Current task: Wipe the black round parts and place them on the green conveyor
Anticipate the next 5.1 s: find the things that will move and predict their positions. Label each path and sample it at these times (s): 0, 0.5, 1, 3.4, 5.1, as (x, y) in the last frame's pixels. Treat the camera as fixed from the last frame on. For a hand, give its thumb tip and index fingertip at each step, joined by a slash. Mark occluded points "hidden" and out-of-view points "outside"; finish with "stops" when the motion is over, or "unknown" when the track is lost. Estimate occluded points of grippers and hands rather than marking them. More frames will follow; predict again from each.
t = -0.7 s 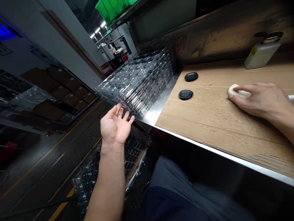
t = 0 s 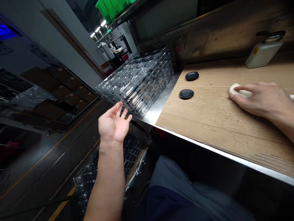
left hand: (117, 108)/(119, 101) (111, 108)/(114, 101) (109, 104)/(115, 97) (119, 115)/(120, 109) (127, 118)/(128, 115)

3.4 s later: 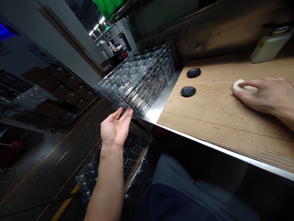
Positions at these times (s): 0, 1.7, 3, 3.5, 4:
left hand: (120, 113)/(120, 108) (128, 116)/(129, 113) (136, 118)/(136, 115) (132, 117)/(133, 115) (132, 117)/(130, 113)

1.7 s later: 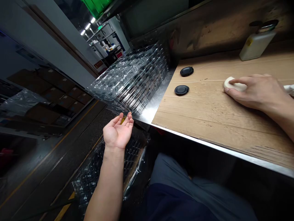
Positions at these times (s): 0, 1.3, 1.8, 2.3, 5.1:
left hand: (120, 118)/(122, 115) (130, 120)/(130, 116) (125, 119)/(126, 116) (125, 118)/(124, 115) (129, 175)/(132, 173)

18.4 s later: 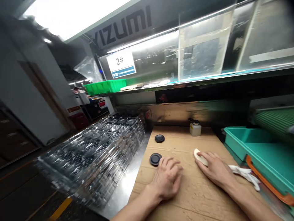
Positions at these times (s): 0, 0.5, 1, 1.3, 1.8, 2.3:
white wiping pad: (200, 157) (202, 152) (204, 147) (207, 147) (186, 157) (193, 146)
black round part: outside outside (282, 125) (186, 152) (186, 153) (189, 154)
left hand: (181, 176)/(185, 168) (276, 151)/(277, 146) outside/(273, 118) (191, 147)/(191, 149) (182, 146)/(190, 149) (183, 147)/(191, 148)

